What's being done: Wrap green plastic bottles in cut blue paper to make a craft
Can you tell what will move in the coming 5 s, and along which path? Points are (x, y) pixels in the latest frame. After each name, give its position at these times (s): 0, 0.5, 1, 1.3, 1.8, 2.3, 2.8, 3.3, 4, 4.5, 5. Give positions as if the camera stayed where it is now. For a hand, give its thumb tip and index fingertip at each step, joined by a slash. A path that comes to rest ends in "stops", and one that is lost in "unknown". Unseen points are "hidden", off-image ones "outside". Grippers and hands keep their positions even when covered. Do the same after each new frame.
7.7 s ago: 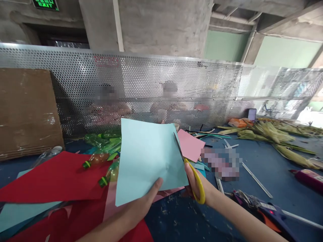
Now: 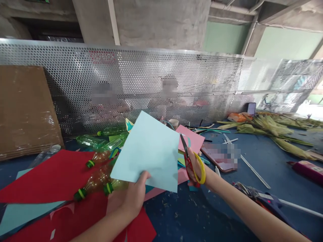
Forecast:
light blue paper sheet: (149, 153) (155, 152) (161, 151) (172, 156) (174, 180) (166, 203) (154, 225) (152, 228) (165, 205) (169, 206) (175, 233)
scissors with yellow and red handles: (192, 163) (184, 165) (192, 191) stops
green plastic bottle: (119, 184) (119, 184) (119, 184) (121, 181) (122, 166) (123, 157) (133, 176) (125, 175) (130, 160) (133, 163) (140, 177)
right hand: (183, 146)/(191, 172) (183, 169)/(189, 170) (181, 153)/(180, 150) (187, 157)/(186, 153) (192, 177)/(182, 161) (183, 192)/(182, 195) (175, 179)/(174, 180) (177, 202)/(167, 183) (183, 175)/(176, 171) (189, 179)/(175, 159) (170, 175)/(159, 171)

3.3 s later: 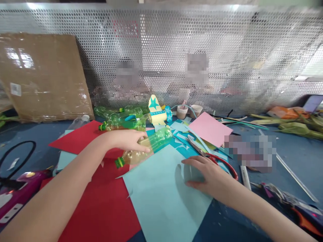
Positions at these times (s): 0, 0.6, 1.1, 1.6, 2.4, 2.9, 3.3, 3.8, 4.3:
light blue paper sheet: (167, 195) (182, 181) (185, 183) (190, 205) (190, 205) (190, 205) (190, 205) (189, 200) (183, 192)
green plastic bottle: (147, 146) (152, 133) (156, 136) (162, 151) (178, 152) (178, 154) (180, 159) (180, 159) (179, 157)
left hand: (152, 151)/(150, 138) (152, 141)/(149, 126) (153, 145)/(154, 128) (147, 159)/(159, 141) (178, 159)/(176, 141) (170, 146)/(167, 146) (170, 160)/(169, 149) (165, 173)/(168, 150) (169, 162)/(164, 146)
right hand: (190, 181)/(181, 163) (202, 159)/(193, 154) (207, 164)/(193, 143) (186, 157)/(175, 151) (191, 151)/(191, 144) (194, 145)/(193, 149) (195, 160)/(191, 151) (196, 175)/(190, 151) (188, 167)/(187, 150)

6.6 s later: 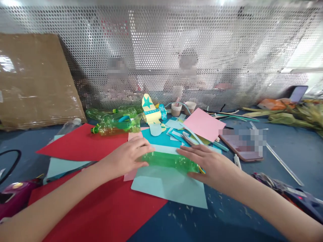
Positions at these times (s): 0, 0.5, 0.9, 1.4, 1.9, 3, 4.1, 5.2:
light blue paper sheet: (170, 178) (169, 179) (169, 179) (169, 178) (175, 177) (179, 184) (154, 138) (172, 162)
green plastic bottle: (166, 160) (165, 165) (163, 166) (164, 175) hidden hidden (161, 147) (183, 162)
left hand: (149, 162)/(155, 153) (159, 158)/(157, 152) (164, 163)/(167, 149) (162, 175)/(165, 159) (160, 186)/(165, 160) (165, 201)/(180, 172) (163, 138)/(165, 137) (188, 167)/(186, 157)
right hand: (190, 171)/(176, 150) (188, 173)/(177, 157) (189, 173)/(178, 160) (185, 174)/(178, 159) (184, 181)/(179, 162) (185, 202)/(181, 173) (189, 147)/(187, 143) (184, 165)/(174, 159)

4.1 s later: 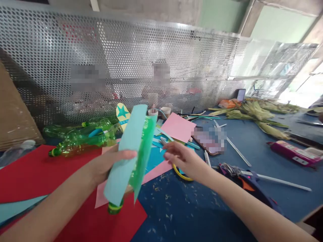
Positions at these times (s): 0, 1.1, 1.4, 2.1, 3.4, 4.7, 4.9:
light blue paper sheet: (127, 153) (148, 175) (148, 173) (153, 174) (152, 177) (118, 129) (116, 128)
scissors with yellow and red handles: (180, 168) (180, 168) (180, 168) (180, 168) (180, 168) (177, 160) (173, 166)
green plastic bottle: (135, 161) (157, 173) (157, 171) (159, 173) (154, 180) (125, 125) (123, 124)
left hand: (136, 152)/(140, 150) (160, 179)/(163, 166) (158, 185)/(163, 166) (164, 193)/(170, 177) (164, 175)/(163, 159) (113, 140)/(108, 117) (111, 139)/(104, 116)
right hand: (165, 155)/(163, 151) (155, 178)/(149, 171) (155, 181)/(151, 174) (160, 188)/(148, 173) (157, 166)/(153, 166) (175, 172)/(166, 169) (174, 189)/(164, 179)

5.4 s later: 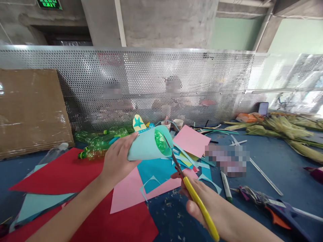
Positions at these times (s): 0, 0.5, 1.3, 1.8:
light blue paper sheet: (148, 145) (156, 147) (153, 144) (151, 142)
scissors with yellow and red handles: (186, 182) (188, 178) (191, 174) (192, 172)
green plastic bottle: (155, 143) (163, 143) (160, 140) (158, 136)
left hand: (140, 152)/(139, 134) (143, 158)/(145, 137) (143, 156)/(144, 134) (142, 157)/(143, 135)
right hand: (186, 203)/(170, 180) (189, 197)/(174, 184) (194, 199)/(194, 195) (193, 193)/(196, 193)

